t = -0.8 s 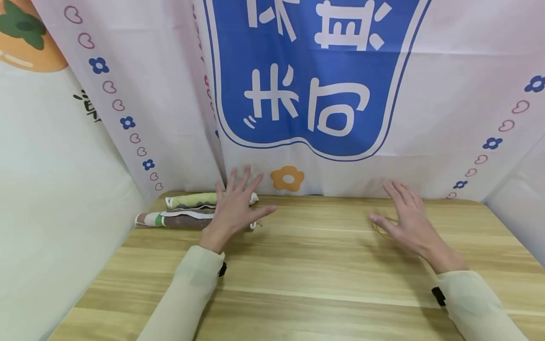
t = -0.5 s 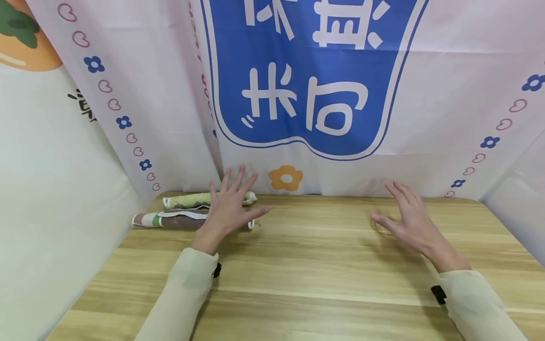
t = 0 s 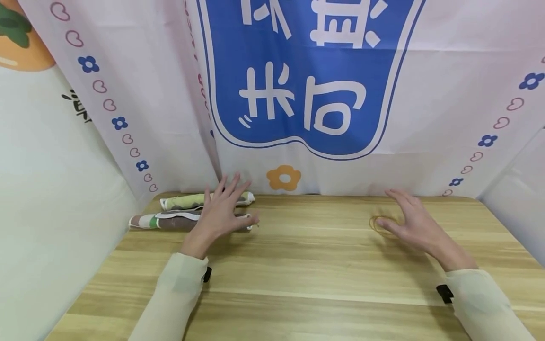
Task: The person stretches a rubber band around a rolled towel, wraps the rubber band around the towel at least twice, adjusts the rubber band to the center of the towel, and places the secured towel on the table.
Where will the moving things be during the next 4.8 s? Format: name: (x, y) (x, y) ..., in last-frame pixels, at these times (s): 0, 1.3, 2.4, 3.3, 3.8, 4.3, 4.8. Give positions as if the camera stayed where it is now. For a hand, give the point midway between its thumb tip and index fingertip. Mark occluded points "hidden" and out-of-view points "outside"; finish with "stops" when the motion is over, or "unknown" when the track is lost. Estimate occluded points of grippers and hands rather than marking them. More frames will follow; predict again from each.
brown rolled towel with white trim: (186, 223) (187, 221) (195, 223) (215, 226) (228, 229) (236, 231) (241, 234)
thin yellow rubber band: (376, 224) (380, 224) (388, 223) (382, 209) (357, 207) (330, 212) (324, 215)
left hand: (247, 199) (229, 220) (238, 218) (260, 215) (276, 214) (286, 219) (294, 220)
right hand: (374, 206) (378, 232) (384, 214) (373, 194) (349, 194) (323, 200) (315, 202)

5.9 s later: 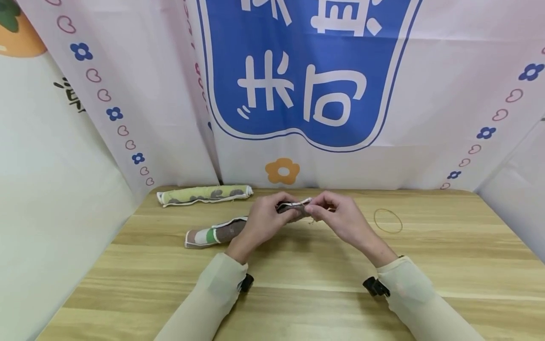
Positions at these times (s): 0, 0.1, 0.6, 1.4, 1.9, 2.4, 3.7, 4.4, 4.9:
brown rolled towel with white trim: (240, 227) (240, 226) (239, 232) (282, 202) (284, 205) (284, 206) (283, 207) (279, 200) (282, 209)
thin yellow rubber band: (308, 213) (305, 211) (304, 209) (299, 205) (301, 207) (304, 206) (291, 199) (295, 197) (301, 202)
left hand: (291, 207) (290, 205) (292, 206) (285, 198) (280, 197) (280, 195) (280, 193) (273, 185) (283, 189)
right hand: (300, 210) (298, 211) (300, 209) (297, 211) (302, 212) (306, 211) (286, 215) (297, 206) (304, 198)

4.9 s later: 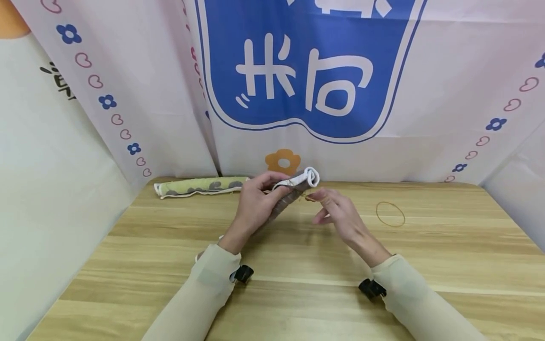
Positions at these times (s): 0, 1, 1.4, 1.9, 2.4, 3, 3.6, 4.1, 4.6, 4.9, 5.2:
brown rolled towel with white trim: (282, 203) (238, 227) (244, 222) (246, 222) (242, 222) (238, 225) (239, 226) (284, 205) (282, 202) (285, 206) (286, 208)
thin yellow rubber band: (302, 196) (319, 198) (314, 201) (312, 209) (308, 213) (308, 202) (302, 195) (300, 193) (298, 195) (302, 200) (301, 202)
left hand: (283, 183) (296, 203) (298, 204) (305, 206) (296, 202) (291, 191) (287, 188) (286, 181) (282, 178) (286, 183) (288, 186)
right hand: (305, 192) (302, 194) (301, 202) (296, 209) (303, 204) (308, 200) (304, 200) (318, 209) (312, 220) (294, 232) (286, 230)

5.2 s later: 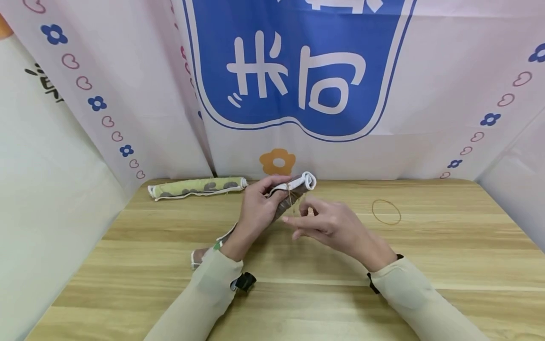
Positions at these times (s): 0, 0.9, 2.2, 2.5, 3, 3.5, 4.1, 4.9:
brown rolled towel with white trim: (281, 208) (278, 202) (285, 205) (288, 206) (234, 227) (236, 226) (232, 228) (274, 227)
thin yellow rubber band: (295, 202) (289, 191) (302, 197) (304, 201) (306, 209) (305, 215) (303, 212) (297, 196)
left hand: (282, 185) (275, 181) (286, 188) (288, 193) (296, 204) (298, 209) (291, 202) (281, 185)
right hand: (280, 231) (291, 198) (296, 190) (297, 193) (293, 205) (290, 214) (291, 209) (288, 208)

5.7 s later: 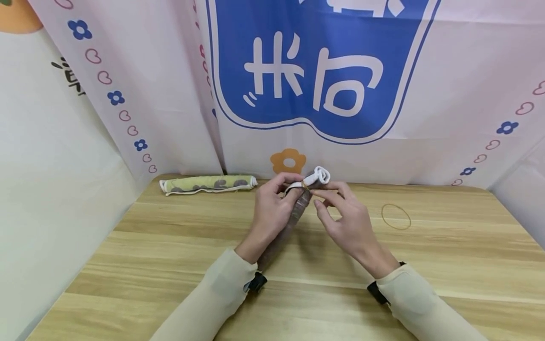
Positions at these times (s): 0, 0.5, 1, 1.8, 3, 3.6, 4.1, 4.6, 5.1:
brown rolled towel with white trim: (282, 238) (285, 240) (286, 241) (287, 242) (286, 243) (286, 241) (297, 222) (297, 196) (297, 184)
thin yellow rubber band: (307, 188) (317, 187) (316, 192) (316, 200) (315, 200) (315, 199) (313, 198) (306, 196) (299, 195)
left hand: (295, 182) (303, 184) (306, 189) (306, 192) (304, 192) (301, 192) (297, 191) (291, 191) (283, 187)
right hand: (307, 197) (314, 189) (312, 193) (313, 204) (313, 200) (317, 208) (315, 209) (306, 207) (292, 211)

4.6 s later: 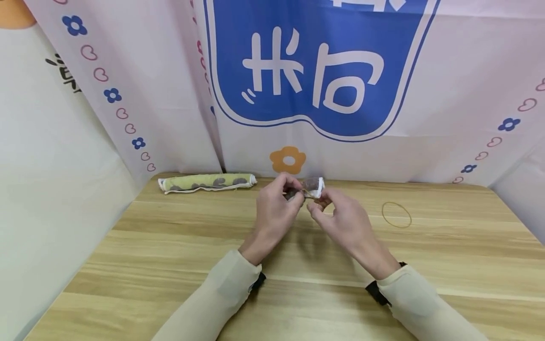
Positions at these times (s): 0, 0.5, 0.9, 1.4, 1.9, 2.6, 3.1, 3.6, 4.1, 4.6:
brown rolled towel with white trim: (296, 194) (296, 183) (300, 191) (285, 243) (299, 241) (303, 251) (304, 253) (320, 252) (325, 251) (329, 248)
thin yellow rubber band: (306, 194) (298, 193) (312, 189) (321, 187) (326, 192) (323, 193) (319, 194) (317, 191) (313, 190) (319, 191)
left hand: (291, 190) (283, 185) (299, 182) (309, 192) (308, 192) (310, 187) (308, 187) (307, 183) (301, 180) (305, 178)
right hand: (305, 205) (292, 210) (305, 196) (316, 191) (326, 194) (318, 196) (317, 200) (319, 198) (311, 197) (313, 195)

